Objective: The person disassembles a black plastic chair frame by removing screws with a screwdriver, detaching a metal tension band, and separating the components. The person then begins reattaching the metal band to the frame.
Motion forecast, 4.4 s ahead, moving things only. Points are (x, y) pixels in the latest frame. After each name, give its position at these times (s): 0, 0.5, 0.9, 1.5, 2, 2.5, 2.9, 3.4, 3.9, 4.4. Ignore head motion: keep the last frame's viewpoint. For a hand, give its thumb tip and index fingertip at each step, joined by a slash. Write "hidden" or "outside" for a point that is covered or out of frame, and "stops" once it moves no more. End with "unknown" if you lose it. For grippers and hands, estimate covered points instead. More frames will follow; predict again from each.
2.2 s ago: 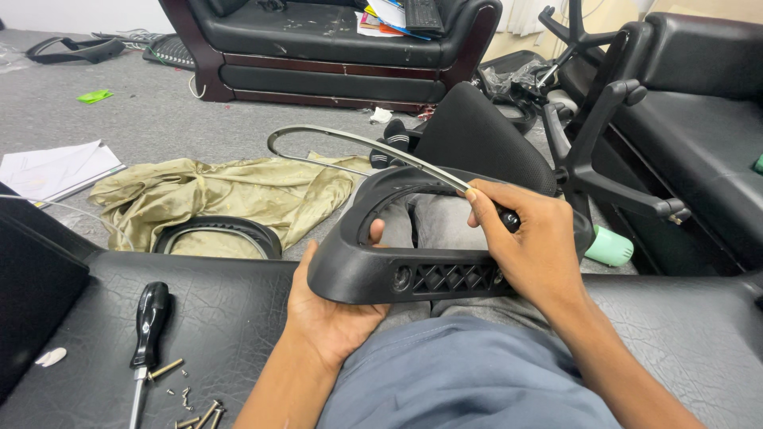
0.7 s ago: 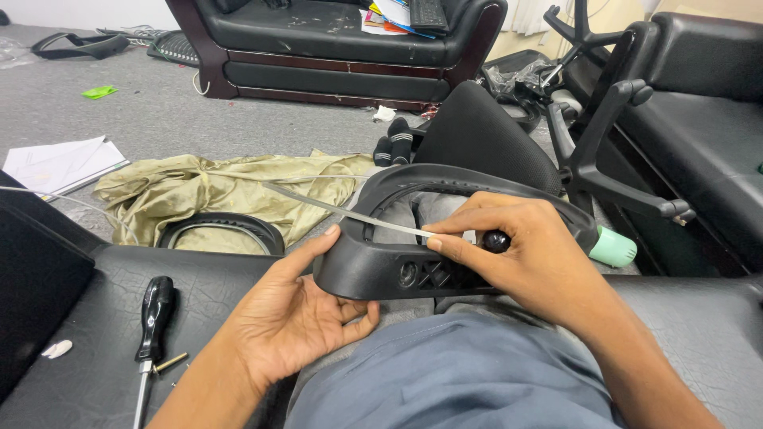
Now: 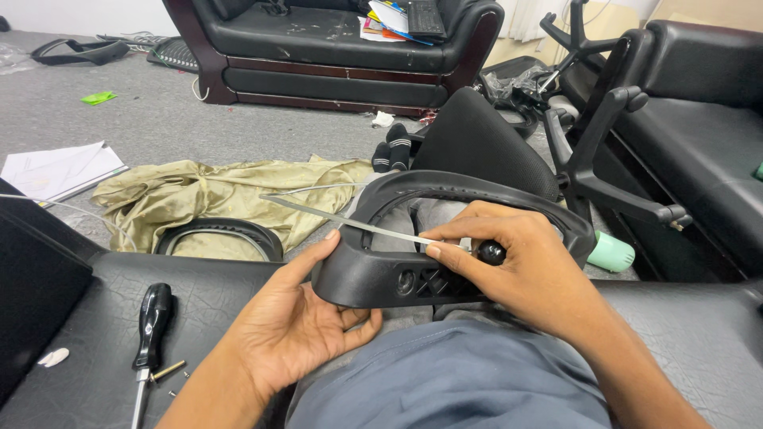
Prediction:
curved silver metal band: (331, 217) (330, 226) (318, 225) (317, 233) (313, 232) (313, 233) (314, 229) (302, 219) (305, 255) (289, 271)
black-handled screwdriver: (491, 253) (470, 234) (450, 239) (441, 238) (443, 235) (446, 232) (451, 218) (429, 211) (447, 208) (519, 161)
left hand: (332, 235)/(362, 249) (333, 233)/(363, 241) (331, 235)/(355, 239) (323, 240)/(356, 244) (330, 240)/(369, 242) (324, 237)/(374, 239) (283, 237)/(365, 234) (313, 208)/(357, 226) (315, 253)/(361, 209) (310, 250)/(360, 209)
right hand: (434, 254)/(428, 238) (423, 235)/(389, 216) (411, 243)/(371, 239) (402, 248)/(362, 239) (410, 239)/(363, 229) (408, 238)/(367, 230) (408, 218)/(386, 218) (383, 237)/(367, 206) (405, 186)/(427, 97) (484, 172)/(488, 164)

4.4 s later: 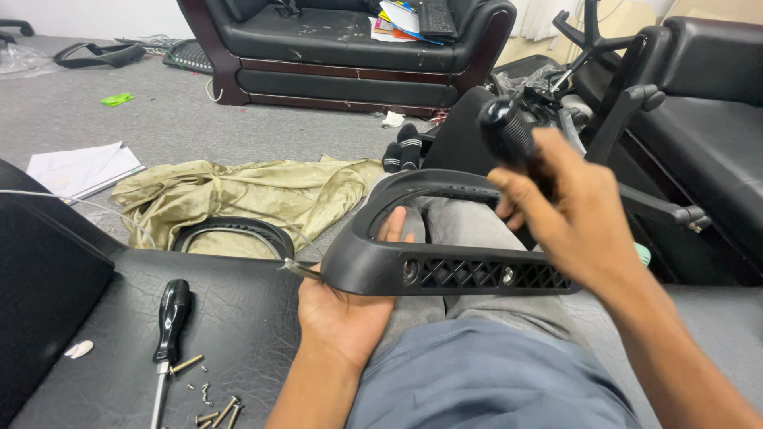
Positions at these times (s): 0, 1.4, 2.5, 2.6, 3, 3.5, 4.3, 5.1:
curved silver metal band: (300, 269) (275, 274) (219, 179) (219, 145) (123, 127) (157, 209) (264, 101) (340, 105)
black-handled screwdriver: (531, 161) (466, 126) (373, 230) (348, 249) (358, 219) (397, 205) (485, 185) (574, 214)
left hand: (321, 249)/(370, 208) (320, 247)/(367, 205) (264, 218)/(281, 263) (301, 219)/(295, 241) (248, 212)/(264, 275) (196, 345)/(195, 380) (222, 300)/(211, 312) (153, 122)/(194, 128)
right hand: (495, 172)/(499, 164) (436, 153)/(471, 157) (341, 267)/(348, 241) (319, 298)/(336, 261) (356, 239)/(346, 223) (378, 219)/(379, 216) (446, 183)/(441, 177) (537, 211)/(525, 228)

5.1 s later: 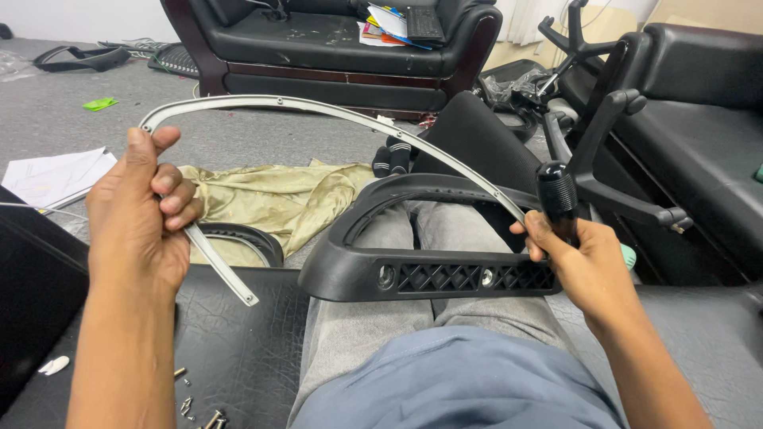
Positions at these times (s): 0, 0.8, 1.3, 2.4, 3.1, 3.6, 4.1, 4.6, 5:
black plastic chair armrest frame: (447, 265) (441, 268) (419, 161) (433, 193) (427, 288) (439, 288) stops
curved silver metal band: (328, 110) (90, 165) (240, 186) (286, 130) (359, 46) (456, 109) (417, 174) (432, 97) (402, 192)
black-handled screwdriver: (563, 217) (517, 270) (537, 177) (562, 245) (546, 290) (637, 189) (642, 230) (677, 220) (626, 271)
left hand: (135, 128)/(178, 134) (225, 239)/(231, 246) (273, 192)/(262, 208) (308, 194)/(294, 176) (17, 29)/(123, 124) (292, 76)/(310, 140) (178, 138)/(219, 172) (201, 91)/(249, 122) (242, 78)/(284, 89)
right hand: (526, 214)/(515, 231) (478, 312)/(496, 273) (501, 198)/(504, 143) (540, 242)/(522, 171) (532, 297)/(500, 266) (588, 200)/(589, 179) (599, 254)/(583, 255) (625, 234)/(610, 238) (582, 300)/(566, 282)

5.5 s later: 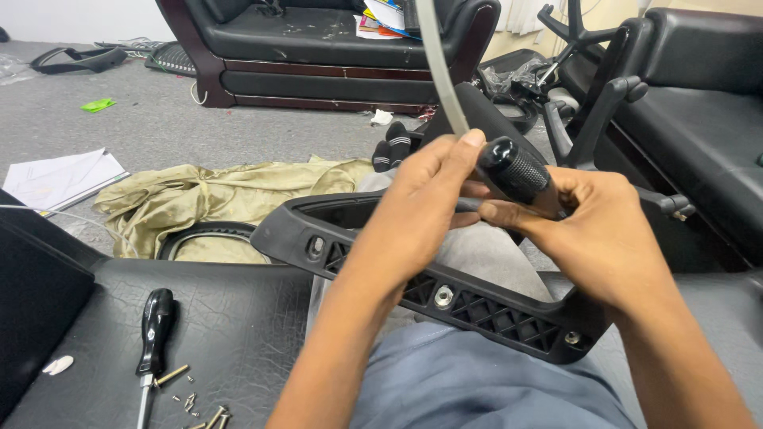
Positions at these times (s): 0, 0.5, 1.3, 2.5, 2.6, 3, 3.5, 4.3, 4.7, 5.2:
curved silver metal band: (436, 60) (339, 36) (450, 113) (463, 155) (467, 149) (468, 124) (465, 185) (454, 207) stops
black-handled screwdriver: (534, 188) (712, 175) (729, 225) (615, 188) (625, 179) (649, 147) (599, 218) (590, 229) (585, 228) (576, 119)
left hand: (465, 135)/(493, 161) (319, 75)/(356, 87) (413, 107)/(420, 138) (424, 179)/(424, 187) (420, 179)/(418, 187) (393, 155)/(398, 167) (401, 187)/(395, 189) (348, 205)/(344, 197) (342, 211)/(339, 204) (398, 222)/(419, 200)
right hand: (486, 214)/(489, 200) (649, 145)/(616, 166) (726, 135)/(714, 140) (580, 200)/(602, 201) (591, 193)/(619, 191) (614, 162)/(632, 165) (569, 233)/(583, 226) (567, 251)/(583, 244) (568, 249)/(578, 246) (567, 129)/(562, 142)

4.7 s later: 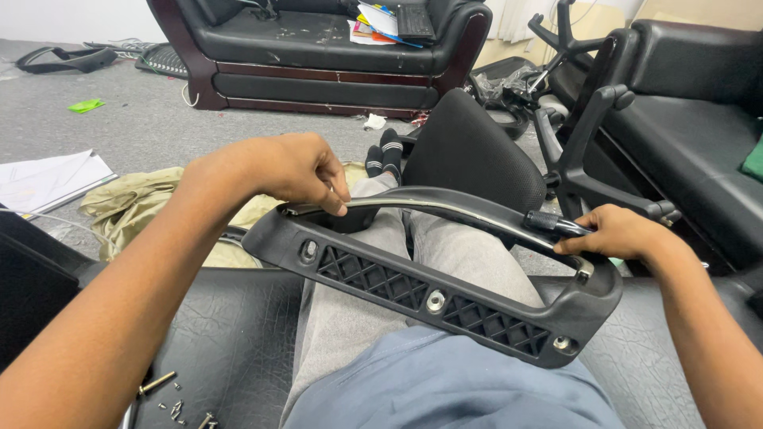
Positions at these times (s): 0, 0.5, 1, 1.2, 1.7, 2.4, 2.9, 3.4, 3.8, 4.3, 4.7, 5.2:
black-handled screwdriver: (577, 231) (568, 124) (505, 214) (529, 179) (546, 198) (660, 256) (674, 232) (679, 213) (640, 221) (660, 230) (664, 212) (635, 234)
left hand: (336, 214)/(333, 207) (392, 225)/(414, 203) (382, 235)/(416, 205) (386, 235)/(416, 202) (388, 242)/(416, 202) (314, 207)/(316, 219) (313, 209)/(312, 223) (309, 207)/(311, 224) (515, 207)/(513, 200) (586, 276)/(563, 278) (597, 274)/(610, 275) (616, 281)/(588, 296)
right hand: (560, 252)/(571, 249) (559, 134)/(555, 146) (503, 212)/(514, 213) (521, 192)/(528, 191) (538, 212)/(551, 213) (648, 282)/(635, 261) (674, 261)/(665, 233) (683, 240)/(667, 222) (617, 237)/(625, 250) (639, 238)/(628, 249) (668, 234)/(670, 227) (641, 248)/(629, 225)

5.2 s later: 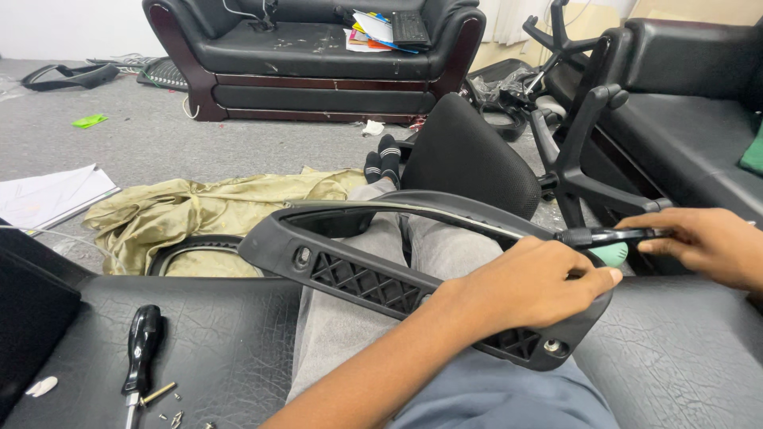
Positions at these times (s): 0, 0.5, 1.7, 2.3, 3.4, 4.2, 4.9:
black plastic chair armrest frame: (423, 290) (424, 289) (423, 289) (419, 296) (421, 292) (447, 301) (439, 301)
black-handled screwdriver: (632, 235) (628, 203) (435, 169) (435, 227) (428, 226) (500, 225) (673, 251)
left hand: (607, 283)/(582, 298) (593, 286)/(593, 280) (283, 203)/(281, 202) (284, 219)/(288, 207) (288, 220)/(246, 191) (302, 223)/(301, 223) (300, 224)/(312, 236)
right hand: (638, 248)/(625, 225) (645, 221)/(636, 200) (454, 187)/(436, 157) (440, 241)/(428, 213) (433, 249)/(416, 254) (508, 232)/(514, 220) (701, 255)/(684, 239)

